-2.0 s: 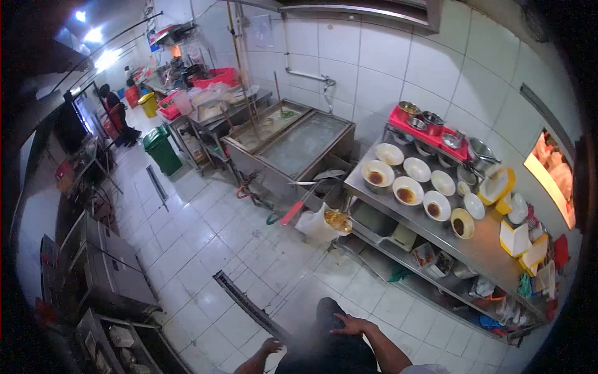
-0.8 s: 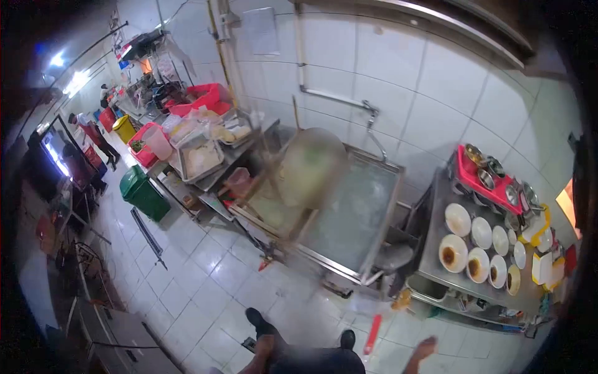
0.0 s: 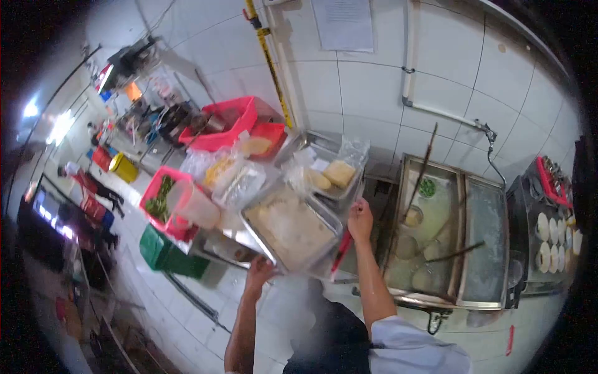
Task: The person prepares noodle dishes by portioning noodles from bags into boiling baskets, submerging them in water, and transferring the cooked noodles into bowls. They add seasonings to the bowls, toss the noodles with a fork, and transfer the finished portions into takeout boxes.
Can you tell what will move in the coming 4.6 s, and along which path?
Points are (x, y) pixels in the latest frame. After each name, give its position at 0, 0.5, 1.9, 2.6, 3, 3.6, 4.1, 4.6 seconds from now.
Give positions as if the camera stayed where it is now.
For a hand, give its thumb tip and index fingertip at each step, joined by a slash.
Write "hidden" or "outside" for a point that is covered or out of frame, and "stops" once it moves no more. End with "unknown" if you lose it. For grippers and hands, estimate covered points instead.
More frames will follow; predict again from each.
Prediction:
clear plastic bag of noodles: (340, 172) (342, 171) (271, 228) (268, 235) (258, 224) (311, 156) stops
handful of thin raw noodles: hidden hidden hidden hidden (271, 219) (285, 216) (275, 217) (276, 213)
left hand: (269, 263)/(266, 257) (283, 278)/(287, 272) (249, 205)/(247, 204) (244, 212)/(247, 206) (241, 193)/(250, 181) (224, 173)/(227, 166) (213, 176)/(211, 174) (213, 180)/(212, 177)
right hand: (351, 203)/(358, 195) (350, 187)/(364, 171) (269, 220)/(274, 223) (243, 225)/(256, 217) (260, 223)/(271, 210) (283, 223)/(293, 201) (274, 220)/(276, 205) (280, 222)/(280, 213)

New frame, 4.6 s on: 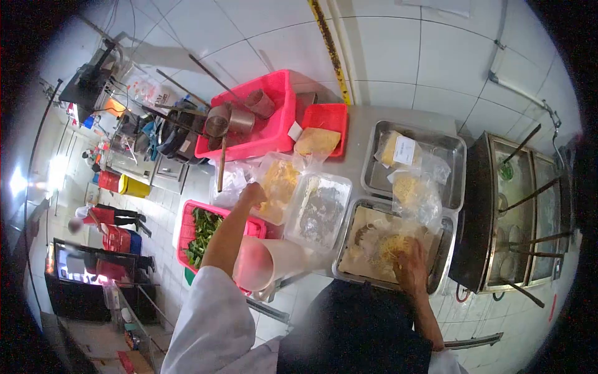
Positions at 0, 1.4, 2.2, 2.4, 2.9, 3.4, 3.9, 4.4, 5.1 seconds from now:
handful of thin raw noodles: (394, 250) (402, 254) (399, 261) (397, 257) (434, 256) (478, 271) (544, 291) (562, 213) hidden
folded yellow dough sheet: hidden (382, 236) (410, 235) (402, 240) (423, 246) (476, 265) (549, 290) hidden hidden
noodle basket with brown wooden handle: (218, 123) (218, 123) (218, 121) (219, 117) (261, 117) (407, 228) (509, 227) (539, 188) (516, 196)
left hand: (264, 198)/(262, 193) (282, 185)/(286, 156) (218, 139)/(221, 128) (184, 113)/(185, 105) (117, 140)/(116, 127) (374, 301)/(381, 292) (538, 260)/(539, 254) (572, 170)/(573, 170) (528, 315)/(538, 289)
right hand: (401, 259)/(401, 251) (407, 261)/(414, 233) (405, 259)/(401, 236) (400, 261)/(396, 249) (431, 261)/(431, 242) (410, 288)/(411, 271) (460, 355)/(471, 346) (498, 346)/(501, 341) (550, 286)/(552, 282)

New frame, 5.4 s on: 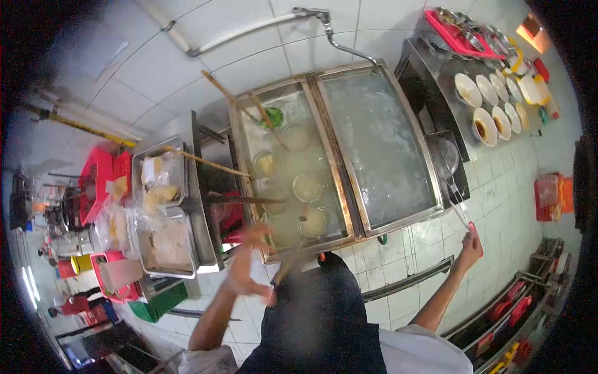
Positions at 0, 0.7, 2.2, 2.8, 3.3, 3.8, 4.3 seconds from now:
noodle basket with light wooden handle: (313, 222) (313, 222) (310, 222) (299, 233) (295, 235) (290, 224) (368, 202)
noodle basket with dark handle: (274, 200) (287, 206) (279, 201) stops
long metal stirring fork: (460, 206) (479, 236) (365, 276) (350, 279) (348, 292) (354, 304) (448, 290)
portion of cooked noodles: hidden hidden (290, 238) (274, 256) (280, 261) (294, 273) (439, 310)
left hand: (274, 268)/(265, 240) (341, 275)/(312, 281) (313, 303)/(292, 304) (312, 342)/(290, 333) (321, 346)/(305, 341) (316, 314)/(312, 320) (426, 345)/(405, 339)
right hand: (469, 227)/(469, 221) (491, 227)/(485, 219) (380, 272)/(365, 265) (354, 275)/(344, 277) (367, 309)/(363, 307) (369, 315)/(367, 314) (446, 291)/(444, 291)

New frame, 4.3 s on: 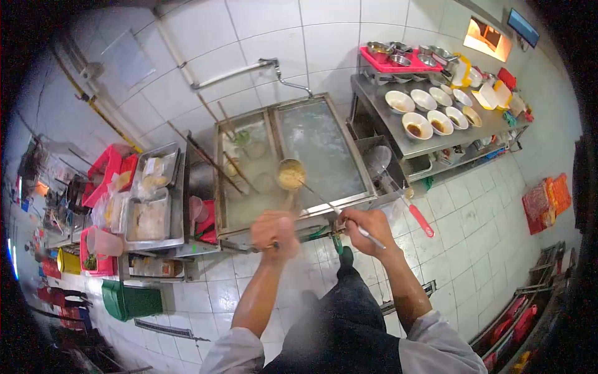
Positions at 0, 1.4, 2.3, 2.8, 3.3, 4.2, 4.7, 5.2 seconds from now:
noodle basket with light wooden handle: (291, 175) (346, 159) (370, 132) (357, 143) (455, 109) (492, 62) (164, 290) (75, 176)
portion of cooked noodles: (291, 178) (341, 164) (361, 139) (344, 144) (442, 110) (471, 115) stops
left hand: (290, 219)/(285, 233) (384, 182)/(380, 195) (425, 185)/(403, 200) (388, 283)/(368, 275) (409, 278)/(407, 279) (434, 241)/(431, 245) (231, 322)/(244, 325) (90, 186)/(97, 174)
right hand: (347, 220)/(343, 219) (365, 187)/(361, 190) (411, 188)/(400, 187) (375, 182)/(379, 187) (486, 133)/(484, 138) (482, 100)/(482, 104) (317, 296)/(304, 294) (291, 245)/(286, 241)

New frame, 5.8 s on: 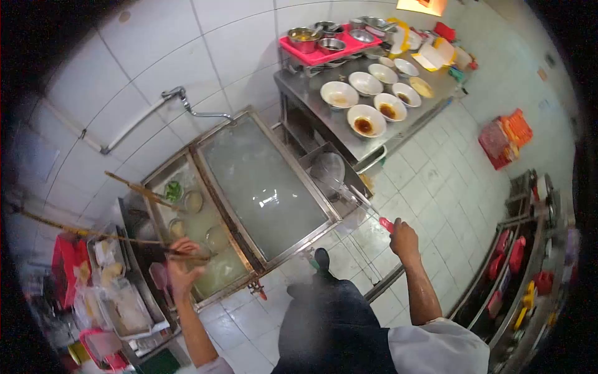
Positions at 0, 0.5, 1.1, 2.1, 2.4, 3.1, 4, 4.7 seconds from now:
noodle basket with dark handle: (192, 262) (194, 260) (189, 273) (192, 286) (195, 284) (157, 284) (191, 296) (192, 294)
noodle basket with tan wooden handle: (218, 237) (212, 244) (213, 255) (223, 269) (224, 264) (180, 256) (215, 274) (217, 278)
long metal stirring fork: hidden (375, 181) (268, 269) (199, 307) (209, 301) (238, 317) (259, 328) (256, 328)
left hand: (190, 258)/(178, 237) (159, 266)/(162, 273) (187, 296)/(193, 305) (220, 315)/(215, 323) (214, 304)/(215, 309) (93, 293)/(115, 311) (198, 347)/(206, 350) (178, 333)/(191, 344)
right hand: (386, 235)/(389, 224) (390, 180)/(388, 180) (284, 253)/(279, 249) (214, 294)/(218, 297) (218, 283)/(221, 287) (274, 303)/(270, 307) (288, 325)/(285, 327) (282, 325)/(284, 325)

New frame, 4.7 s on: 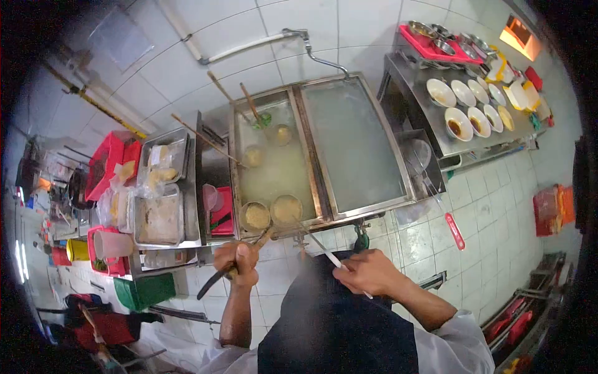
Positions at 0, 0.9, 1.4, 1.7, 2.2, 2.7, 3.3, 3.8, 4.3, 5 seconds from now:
noodle basket with dark handle: (255, 216) (396, 155) (394, 155) (393, 153) (388, 160) (459, 125) (476, 113) (389, 174) (352, 135) (405, 144)
noodle basket with tan wooden handle: (286, 210) (419, 155) (417, 151) (415, 150) (411, 154) (471, 122) (484, 110) (420, 167) (401, 110) (438, 123)
long metal stirring fork: (334, 259) (427, 192) (426, 188) (451, 183) (414, 171) (499, 200) (457, 191) (473, 202) hidden hidden
left hand: (239, 241)/(243, 260) (418, 189)/(408, 201) (427, 179)/(415, 194) (423, 179)/(413, 196) (416, 186)/(409, 197) (440, 111)/(437, 141) (502, 63)/(494, 103) (421, 227)/(411, 230) (284, 282)/(278, 274) (307, 315)/(309, 314)
right hand: (347, 271)/(349, 271) (419, 197)/(417, 199) (422, 188)/(419, 194) (438, 185)/(436, 192) (407, 174)/(406, 181) (502, 207)/(495, 219) (455, 210)/(459, 199) (415, 202)/(400, 213) (416, 158)/(415, 161) (443, 161)/(444, 168)

